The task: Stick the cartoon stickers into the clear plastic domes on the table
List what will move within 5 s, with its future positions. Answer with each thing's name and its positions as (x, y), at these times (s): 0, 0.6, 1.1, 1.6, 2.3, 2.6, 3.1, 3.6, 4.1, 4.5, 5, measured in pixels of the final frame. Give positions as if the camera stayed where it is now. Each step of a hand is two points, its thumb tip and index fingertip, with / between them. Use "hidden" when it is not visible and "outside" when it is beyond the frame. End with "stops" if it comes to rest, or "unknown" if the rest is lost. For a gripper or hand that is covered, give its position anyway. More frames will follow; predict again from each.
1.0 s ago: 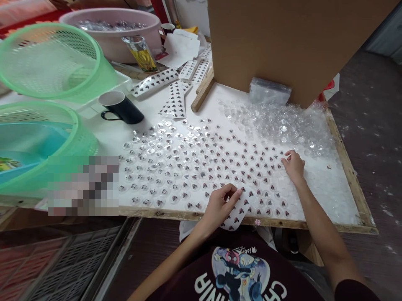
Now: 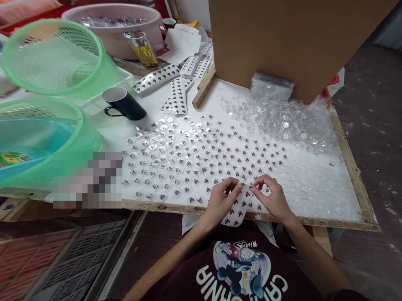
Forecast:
left hand: (241, 185)/(241, 190) (246, 187)/(242, 195) (246, 188)/(242, 197) (243, 187)/(240, 195) (243, 186)/(239, 194) (242, 186)/(239, 194) (242, 184)/(238, 194) (242, 185)/(241, 193) (248, 188)/(243, 198) (250, 190)/(246, 199) (247, 188)/(243, 198)
right hand: (252, 188)/(253, 188) (251, 183)/(254, 173) (295, 149)/(305, 144) (290, 150)/(295, 143) (294, 154)/(294, 156) (291, 156)/(292, 157) (267, 169)/(268, 170) (251, 188)/(250, 188) (251, 186)/(253, 175) (265, 179)/(272, 170) (288, 165)/(295, 160)

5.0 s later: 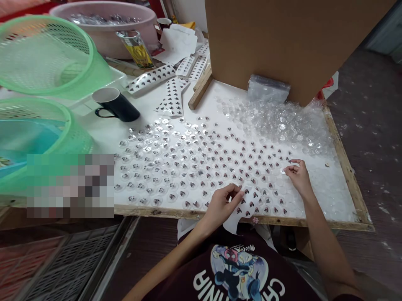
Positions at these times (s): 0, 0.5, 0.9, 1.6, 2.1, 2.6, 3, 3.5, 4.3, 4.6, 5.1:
white cartoon sticker sheet: (243, 208) (242, 207) (242, 207) (243, 206) (243, 206) (240, 208) (238, 209) (238, 211) (237, 214) stops
right hand: (285, 168)/(292, 162) (276, 170)/(281, 163) (279, 170)/(282, 163) (283, 169)/(284, 171) (285, 167)/(283, 170) (249, 194)/(250, 198) (253, 190)/(253, 193) (251, 189)/(256, 178) (274, 176)/(278, 171) (271, 178)/(272, 168) (283, 174)/(285, 171)

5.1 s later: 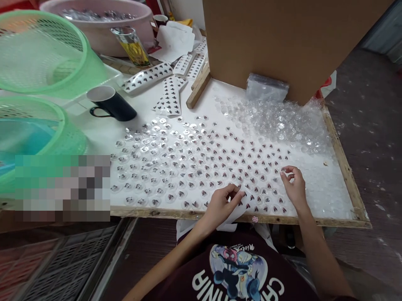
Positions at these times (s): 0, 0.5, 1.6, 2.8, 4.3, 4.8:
right hand: (282, 173)/(284, 170) (281, 179)/(281, 181) (252, 194)/(253, 198) (269, 182)/(276, 176) (290, 183)/(293, 176) (290, 180)/(292, 184)

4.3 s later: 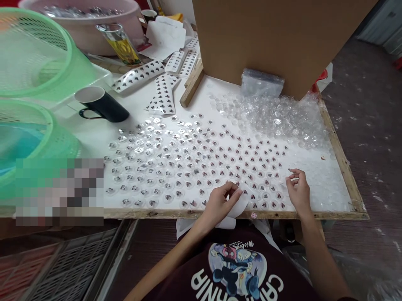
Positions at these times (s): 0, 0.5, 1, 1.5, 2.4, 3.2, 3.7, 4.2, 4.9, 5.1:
white cartoon sticker sheet: (236, 210) (236, 209) (237, 210) (237, 209) (237, 207) (238, 209) (238, 206) (243, 205) stops
right hand: (287, 178)/(290, 172) (287, 176)/(289, 180) (285, 178)/(289, 179) (274, 180)/(272, 182) (250, 192)/(249, 193) (251, 189)/(254, 177) (274, 180)/(283, 173) (294, 190)/(302, 184) (288, 189)/(291, 181) (293, 185)/(296, 181)

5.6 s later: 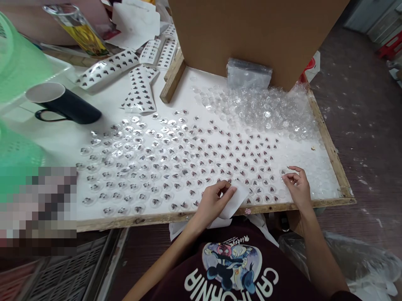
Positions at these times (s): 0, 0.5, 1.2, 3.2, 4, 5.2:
long white cartoon sticker strip: (142, 89) (142, 89) (142, 89) (132, 94) (196, 226) (198, 221)
left hand: (235, 188)/(231, 196) (234, 187)/(231, 197) (234, 188)/(230, 197) (122, 80)/(129, 82) (203, 175)/(218, 173) (221, 177)/(206, 192)
right hand: (283, 176)/(288, 170) (291, 171)/(291, 172) (282, 176)/(284, 176) unknown

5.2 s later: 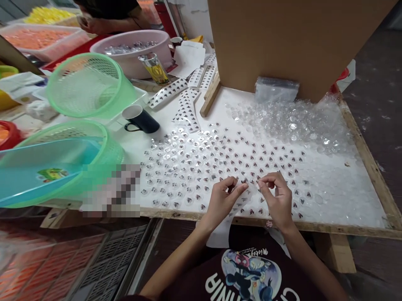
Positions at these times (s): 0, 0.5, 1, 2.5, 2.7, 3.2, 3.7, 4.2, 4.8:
long white cartoon sticker strip: (225, 222) (231, 223) (231, 224) (230, 229) (229, 229) (229, 229) (228, 229) (229, 219) (235, 215)
left hand: (247, 183)/(232, 196) (250, 191)/(240, 201) (247, 190)/(238, 200) (253, 199)/(244, 209) (253, 199)/(243, 209) (252, 198)/(243, 207) (253, 197)/(242, 207) (243, 189)/(242, 185) (240, 192)/(240, 195)
right hand: (259, 183)/(258, 183) (286, 180)/(296, 169) (311, 179)/(325, 167) (309, 156)/(316, 146) (314, 155)/(318, 147) (300, 162)/(300, 164) (299, 163)/(299, 160) (253, 191)/(248, 179) (247, 190)/(247, 193)

